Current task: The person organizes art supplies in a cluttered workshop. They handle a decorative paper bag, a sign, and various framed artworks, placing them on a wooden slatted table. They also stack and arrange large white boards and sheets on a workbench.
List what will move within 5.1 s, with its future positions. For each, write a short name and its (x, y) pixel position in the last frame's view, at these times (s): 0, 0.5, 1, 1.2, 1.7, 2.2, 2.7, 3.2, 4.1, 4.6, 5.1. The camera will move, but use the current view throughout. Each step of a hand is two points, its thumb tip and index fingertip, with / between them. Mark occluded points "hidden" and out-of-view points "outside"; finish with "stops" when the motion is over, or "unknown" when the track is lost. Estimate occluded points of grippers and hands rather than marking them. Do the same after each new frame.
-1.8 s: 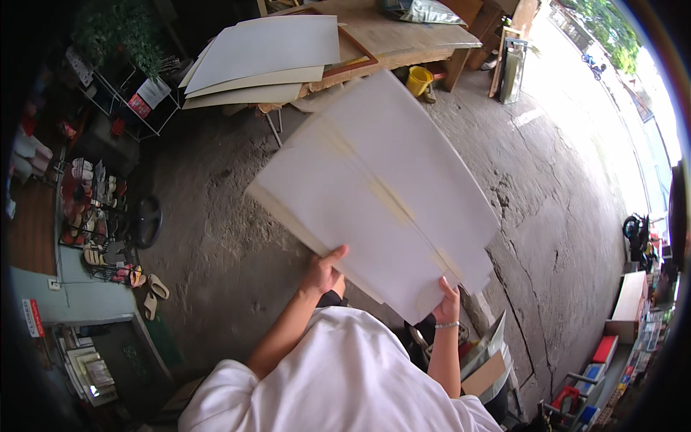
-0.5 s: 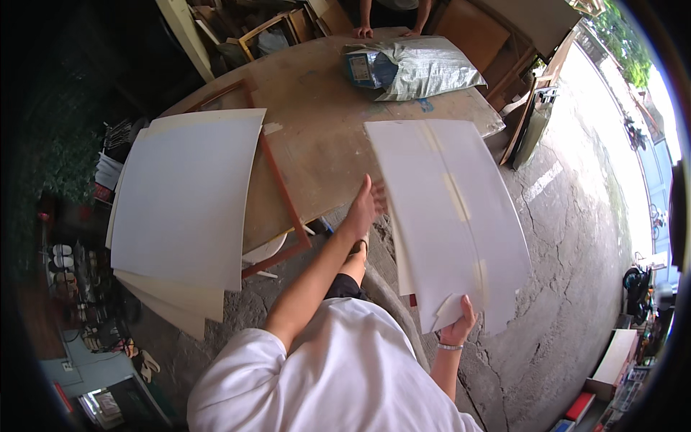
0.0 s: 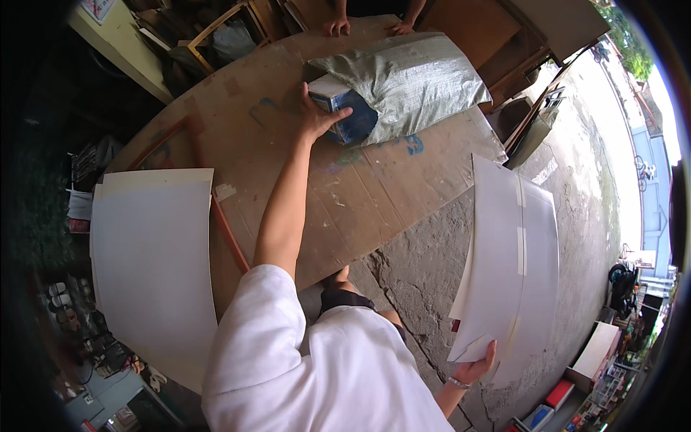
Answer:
bundle of taped white boards: (510, 270) (516, 208) (516, 155) (515, 145) (518, 186) (529, 210) (534, 203) (532, 220) (507, 294) (465, 293) (450, 285)
long blue and white box: (343, 109) (318, 129) (193, 261) (157, 277) (185, 247) (179, 146) stops
green woven sack: (416, 86) (416, 86) (416, 86) (416, 86) (416, 86) (416, 86) (416, 86) (424, 90) (494, 167) (489, 169) (469, 148)
left hand: (346, 113)/(306, 87) (291, 155)/(255, 127) outside/(188, 416) (234, 406)/(211, 415) (244, 278)/(219, 296) (256, 112)/(228, 110) (292, 85)/(311, 59) (353, 71)/(353, 72) (493, 183)/(491, 177) (509, 193)/(500, 178) (511, 192)/(512, 182)
right hand: (495, 345)/(493, 332) (516, 288)/(511, 277) (537, 227)/(531, 219) (533, 216)/(527, 209) (531, 260)/(524, 251) (530, 283)/(524, 272) (534, 276)/(528, 267) (526, 293)/(524, 284) (491, 359)/(494, 350) (442, 360)/(447, 351) (424, 358)/(429, 346)

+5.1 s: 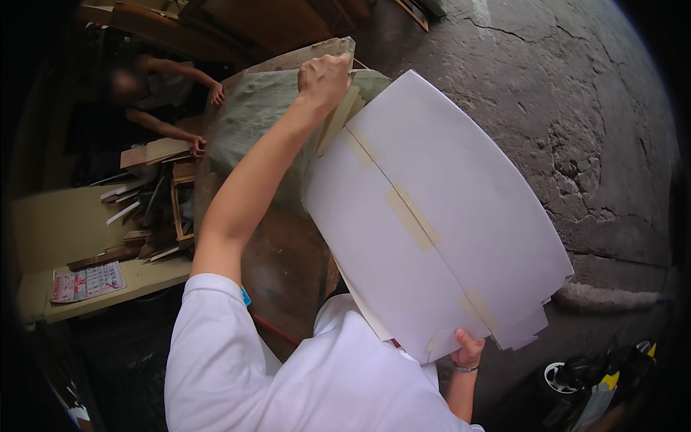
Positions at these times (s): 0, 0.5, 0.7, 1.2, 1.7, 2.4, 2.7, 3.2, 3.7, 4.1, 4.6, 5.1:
bundle of taped white boards: (432, 221) (430, 220) (430, 217) (432, 199) (428, 193) (421, 184) (422, 179) (416, 173) (414, 172) (393, 127) hidden hidden
green woven sack: (265, 127) (269, 128) (269, 126) (265, 127) (300, 128) (296, 129) (298, 128) (298, 128) (296, 137) (292, 131) (289, 136) (282, 142)
left hand: (354, 72)/(342, 66) (374, 61)/(361, 59) (378, 60)/(367, 59) (376, 70)/(370, 64) (302, 188)/(295, 177) (333, 174)/(316, 186) (334, 175)/(317, 189) (331, 173)/(314, 188) (328, 200)/(317, 202) (326, 190)/(315, 192) (318, 207)/(317, 221) (474, 342)/(479, 342)
right hand: (457, 332)/(464, 309) (451, 331)/(459, 306) (453, 329)/(461, 303) (485, 286)/(487, 261) (495, 252)/(493, 232) (475, 230)/(470, 211) (465, 218)/(460, 205) (453, 204)/(448, 194) (425, 200)/(423, 192) (338, 149)/(336, 145) (361, 180)/(364, 181) (465, 142)/(466, 143)

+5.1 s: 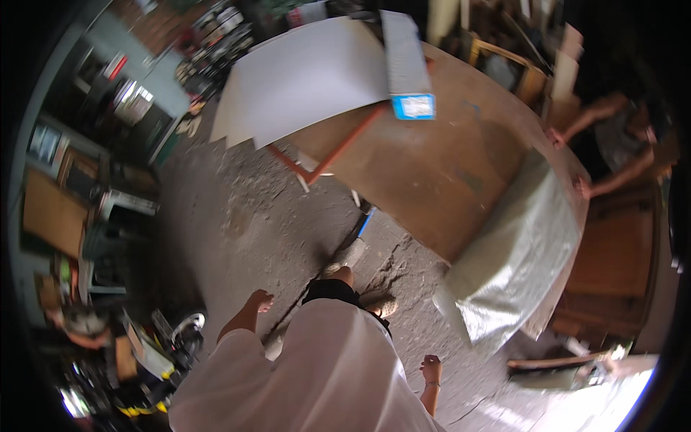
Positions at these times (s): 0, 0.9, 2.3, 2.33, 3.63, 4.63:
stack of large white and cream sheets: (311, 78) (311, 78) (307, 93) (307, 92) (332, 61) (364, 52)
left hand: (274, 293)/(272, 298) (219, 322)/(229, 330) (238, 120)/(237, 123) (239, 119)/(238, 122) (259, 97)/(260, 102) (271, 90)/(268, 100)
right hand: (426, 357)/(424, 357) (301, 243)/(306, 244) (300, 145)/(294, 130) (297, 141)/(291, 127) (307, 62)/(312, 57) (309, 57)/(311, 51)

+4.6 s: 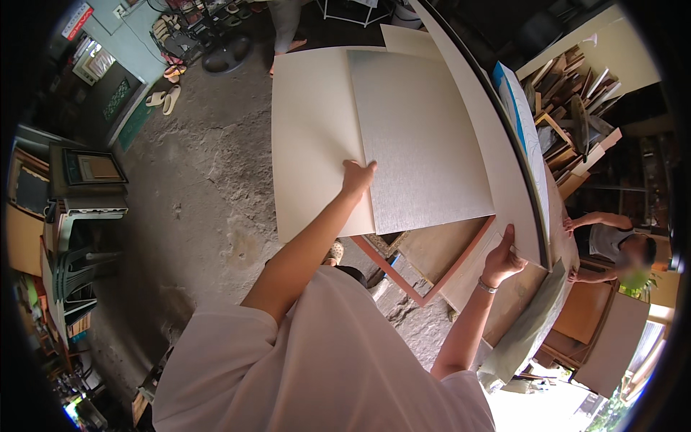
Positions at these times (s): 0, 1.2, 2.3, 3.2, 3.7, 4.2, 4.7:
stack of large white and cream sheets: (491, 140) (516, 143) (524, 169) (451, 158) (428, 178) (427, 174) (354, 88)
left hand: (374, 155)/(357, 159) (416, 162)/(400, 163) (447, 163)/(426, 165) (404, 191)/(403, 184) (382, 222)/(369, 214) (404, 205)/(376, 190) (380, 101)/(343, 93)
right hand: (511, 226)/(519, 221) (537, 235)/(544, 231) (546, 253)/(553, 251) (448, 265)/(458, 249) (418, 292)/(417, 270) (453, 293)/(453, 264) (537, 359)/(534, 310)

